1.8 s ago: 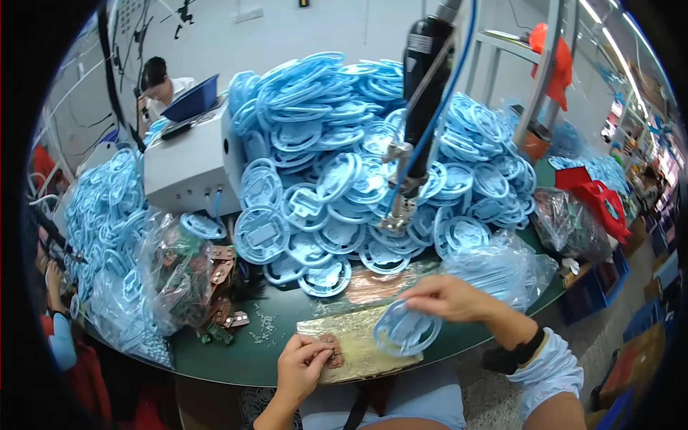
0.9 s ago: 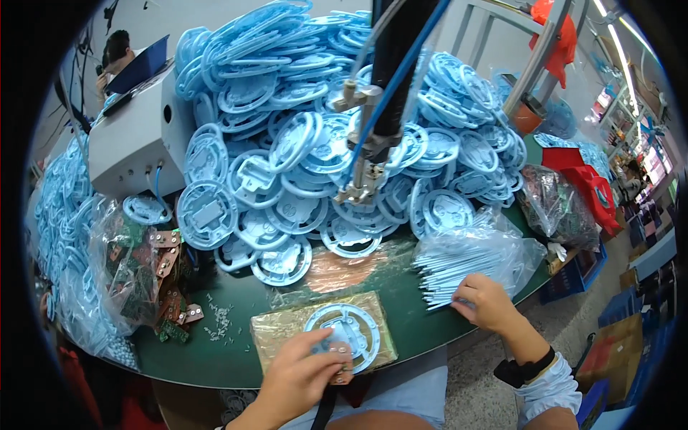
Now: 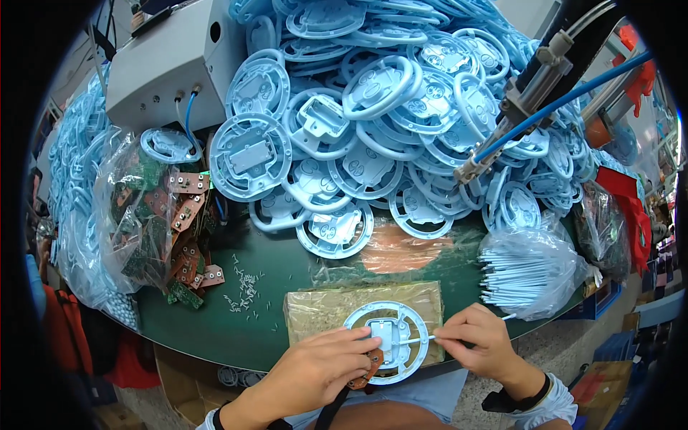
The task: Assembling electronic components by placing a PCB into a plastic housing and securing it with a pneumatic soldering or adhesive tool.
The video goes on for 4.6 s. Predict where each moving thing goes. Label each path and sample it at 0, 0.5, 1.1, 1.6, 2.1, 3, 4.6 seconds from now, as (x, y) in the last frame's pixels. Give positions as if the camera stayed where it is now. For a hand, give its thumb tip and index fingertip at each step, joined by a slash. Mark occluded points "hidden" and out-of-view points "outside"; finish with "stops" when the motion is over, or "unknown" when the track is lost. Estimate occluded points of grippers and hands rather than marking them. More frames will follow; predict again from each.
brown circuit board: (367, 367) (376, 360) (388, 342) (385, 342) (382, 338) (394, 331) (384, 342)
thin blue plastic rod: (441, 335) (441, 338) (438, 339) (436, 340) (437, 341) (437, 310) (437, 310)
black pneumatic screwdriver: (543, 81) (543, 81) (543, 81) (543, 81) (543, 81) (518, 343) (298, 390)
left hand: (358, 374)/(369, 362) (370, 369)/(376, 356) (379, 357)/(391, 345) (389, 369)/(392, 344) (386, 370)/(399, 343) (388, 369)/(397, 346) (364, 379)/(365, 356)

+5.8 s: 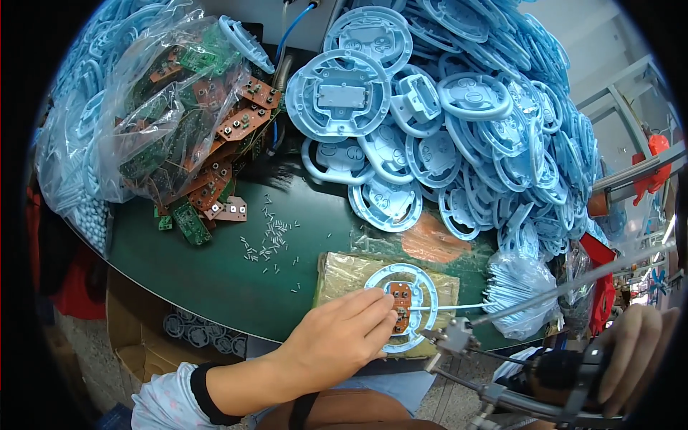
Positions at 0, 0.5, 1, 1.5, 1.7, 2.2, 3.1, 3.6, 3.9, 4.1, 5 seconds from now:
blue wheel-shaped housing base: (400, 307) (402, 306) (404, 305) (403, 305) (405, 303) (400, 304) (400, 304) (400, 304) (419, 320) (424, 329) (435, 348)
thin blue plastic rod: (449, 307) (449, 307) (449, 307) (449, 307) (449, 307) (449, 307) hidden hidden (492, 309) (487, 300) (484, 312)
black pneumatic screwdriver: hidden (540, 358) (559, 371) (536, 368) (590, 347) (633, 238) (643, 149) stops
blue wheel-shaped housing cover: (386, 200) (386, 200) (386, 200) (386, 200) (386, 200) (386, 200) (407, 298) (424, 305) (414, 312) (416, 321) (428, 337)
left hand: (378, 339)/(388, 316) (380, 353)/(397, 313) (381, 350)/(398, 312) (381, 341)/(393, 315) (391, 346)/(400, 313) (355, 221)/(372, 206) (425, 255)/(418, 257) (375, 275)/(361, 276) (396, 324)/(405, 301) (400, 339)/(411, 312) (420, 364)/(427, 344)

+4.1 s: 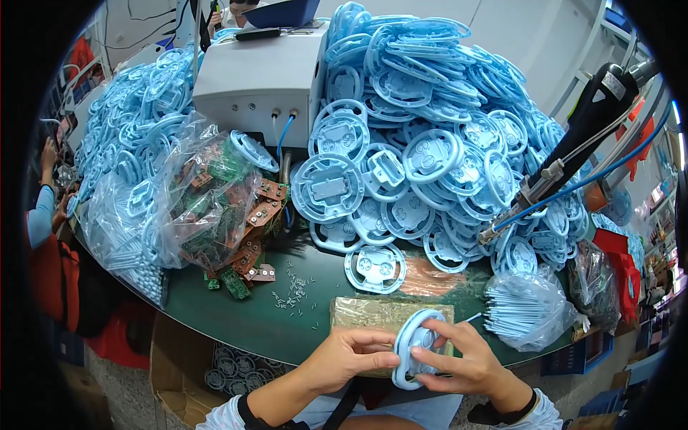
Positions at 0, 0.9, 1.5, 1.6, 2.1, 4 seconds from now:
blue wheel-shaped housing base: (414, 349) (425, 364) (393, 364) (393, 361) (404, 339) (397, 336)
thin blue plastic rod: (470, 319) (468, 328) (462, 315) (471, 297) (364, 404) hidden
black pneumatic screwdriver: (575, 140) (575, 140) (575, 140) (575, 140) (575, 140) (405, 374)
blue wheel-shaped housing cover: (423, 349) (434, 361) (387, 369) (385, 365) (399, 343) (409, 341)
left hand: (392, 358)/(404, 338) (408, 376)/(416, 361) (382, 389)/(383, 352) (381, 385)/(384, 346) (392, 374)/(416, 314) (385, 364)/(408, 311)
right hand: (422, 375)/(411, 353) (433, 388)/(418, 376) (397, 376)/(400, 355) (398, 372)/(402, 353) (416, 363)/(413, 347) (505, 428)/(622, 254)

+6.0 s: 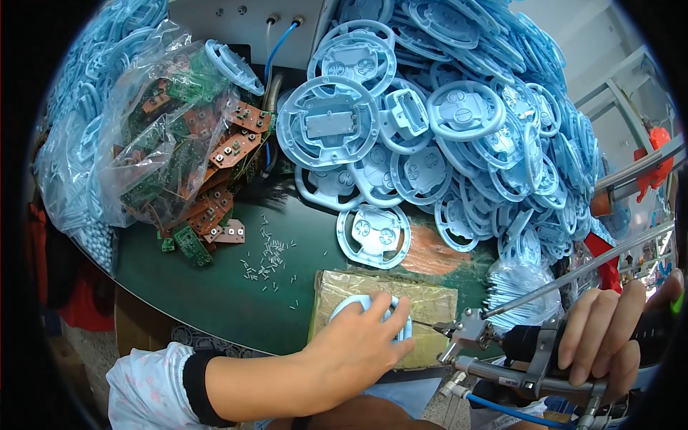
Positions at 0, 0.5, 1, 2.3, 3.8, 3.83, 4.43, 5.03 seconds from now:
blue wheel-shaped housing base: (372, 325) (391, 323) (387, 338) (382, 333) (372, 330) (374, 330) hidden hidden
thin blue plastic rod: hidden (333, 408) (334, 414) (357, 400) (361, 401) (361, 403) hidden hidden
black pneumatic screwdriver: (548, 346) hidden hidden hidden (475, 363) (502, 352) (605, 300) (644, 177)
blue wheel-shaped housing cover: (372, 328) (391, 326) (387, 342) (382, 337) (372, 335) (375, 335) hidden hidden
left hand: (361, 369)/(411, 338) (417, 341)/(413, 326) (409, 344)/(411, 337) (378, 365)/(371, 315) (364, 351)/(371, 287) (362, 351)/(366, 289) (175, 311)/(162, 305) (196, 268)/(177, 254)

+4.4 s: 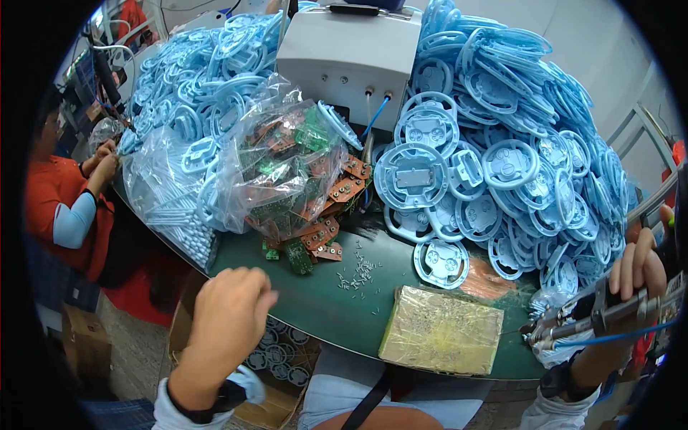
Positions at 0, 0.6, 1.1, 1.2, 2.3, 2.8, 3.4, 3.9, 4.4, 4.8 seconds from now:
black pneumatic screwdriver: (613, 301) (636, 192) (618, 167) stops
brown circuit board: hidden (287, 258) (344, 254) (328, 250) (416, 325) (410, 326) (409, 330) (405, 333) stops
green circuit board: hidden (282, 254) (342, 254) (329, 246) (365, 253) stops
blue wheel-shaped housing base: hidden hidden hidden hidden hidden (592, 276) (607, 282) (604, 266) (588, 285) (540, 310)
left hand: (271, 304)/(262, 297) (288, 277)/(274, 263) (337, 268)/(338, 248) (320, 256)/(320, 235) (406, 333)/(413, 325) (402, 331)/(405, 326) (403, 333)/(406, 329) (398, 336)/(401, 331) (392, 335)/(396, 330) (399, 338)/(402, 331)
right hand: (638, 250)/(643, 199) (629, 178)/(622, 151) (623, 210)/(629, 182) (613, 240)/(615, 229) (590, 239)/(596, 227) (586, 279)/(587, 281) (609, 298)/(612, 292) (605, 282)/(604, 279) (593, 291)/(593, 292) (559, 312)/(556, 300)

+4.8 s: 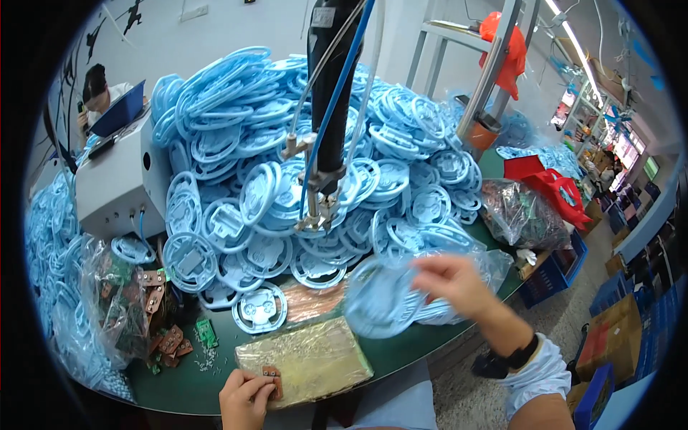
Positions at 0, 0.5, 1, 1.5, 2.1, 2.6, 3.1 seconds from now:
black pneumatic screwdriver: (329, 113) (329, 113) (329, 113) (329, 113) (329, 113) (329, 113) (331, 146)
brown circuit board: (273, 383) (261, 389) (313, 396) (317, 395) (317, 370) (319, 368) (311, 369)
blue wheel-shaped housing base: (384, 296) (321, 367) (317, 371) (318, 369) (319, 370) (320, 372) (314, 371)
left hand: (271, 386)/(269, 380) (255, 388)/(255, 383) (311, 402)/(313, 395) (317, 399)/(315, 391) (316, 384)/(317, 369) (325, 392)/(326, 370) (315, 393)/(321, 369)
right hand: (416, 280)/(409, 268) (431, 294)/(428, 292) (393, 351)/(384, 347) (371, 365)/(366, 360) (367, 364)/(362, 359) (368, 366)/(363, 360) (359, 116)/(335, 103)

